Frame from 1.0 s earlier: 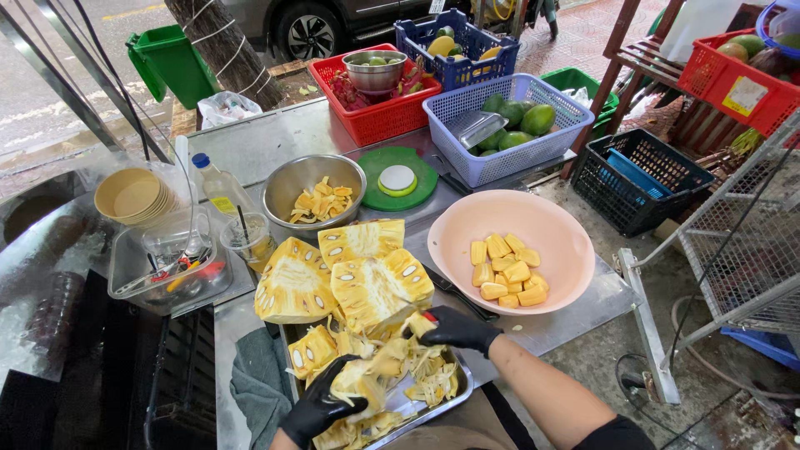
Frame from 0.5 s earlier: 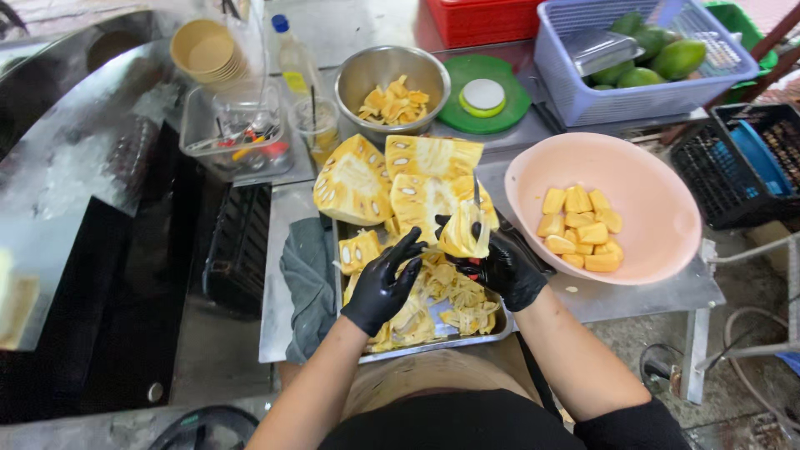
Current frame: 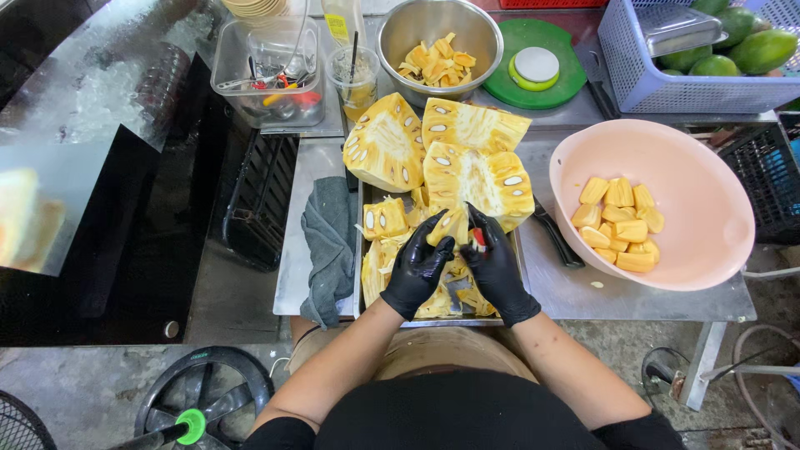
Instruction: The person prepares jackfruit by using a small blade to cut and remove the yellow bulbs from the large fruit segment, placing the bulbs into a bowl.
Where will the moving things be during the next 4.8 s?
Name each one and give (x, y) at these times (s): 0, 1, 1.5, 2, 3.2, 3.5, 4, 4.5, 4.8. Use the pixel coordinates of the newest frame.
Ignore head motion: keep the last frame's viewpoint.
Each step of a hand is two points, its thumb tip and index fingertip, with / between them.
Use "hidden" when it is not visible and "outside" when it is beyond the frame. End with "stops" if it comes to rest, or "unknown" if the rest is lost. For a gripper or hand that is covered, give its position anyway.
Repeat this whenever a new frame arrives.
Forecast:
small red-handled knife: (478, 234) (499, 238) (485, 262) (466, 257) (441, 249) (436, 247) (456, 240) (475, 233) (493, 235)
small jackfruit chunk with bulbs: (450, 228) (449, 242) (416, 247) (415, 249) (411, 252) (416, 254) (418, 258) (424, 268) (419, 273)
left hand: (451, 245)/(445, 217) (444, 244)/(456, 236) (421, 265)/(427, 238) (415, 251)/(423, 236) (411, 254)/(416, 241) (419, 259)/(419, 247) (415, 266)/(421, 234) (426, 267)/(440, 251) (413, 275)/(439, 258)
right hand: (459, 244)/(471, 212) (475, 254)/(466, 251) (485, 275)/(477, 272) (475, 256)/(468, 274) (445, 264)/(437, 230) (439, 254)/(429, 235) (449, 263)/(440, 245) (483, 242)/(474, 232) (499, 233)/(490, 220)

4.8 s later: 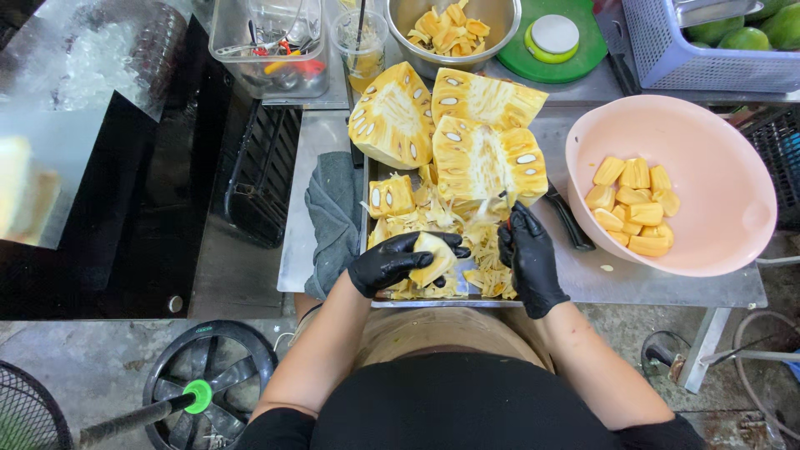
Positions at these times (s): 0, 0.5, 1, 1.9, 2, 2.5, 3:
small red-handled knife: (508, 219) (474, 244) (478, 248) (473, 236) (463, 241) (484, 234) (492, 247)
small jackfruit chunk with bulbs: (432, 257) (439, 241) (431, 234) (447, 244) (442, 241) (436, 237) (413, 224)
small yellow jackfruit bulb: hidden hidden hidden hidden hidden (468, 238) (482, 253)
left hand: (427, 259)/(453, 242) (449, 260)/(445, 213) (438, 257)/(433, 211) (445, 258)/(443, 228) (448, 255)/(450, 227) (457, 254)/(442, 218) (426, 238)/(418, 222)
right hand: (514, 217)/(505, 203) (453, 259)/(459, 225) (459, 259)/(462, 223) (455, 253)/(455, 239) (447, 256)/(444, 230) (456, 249)/(462, 228) (473, 264)/(474, 238)

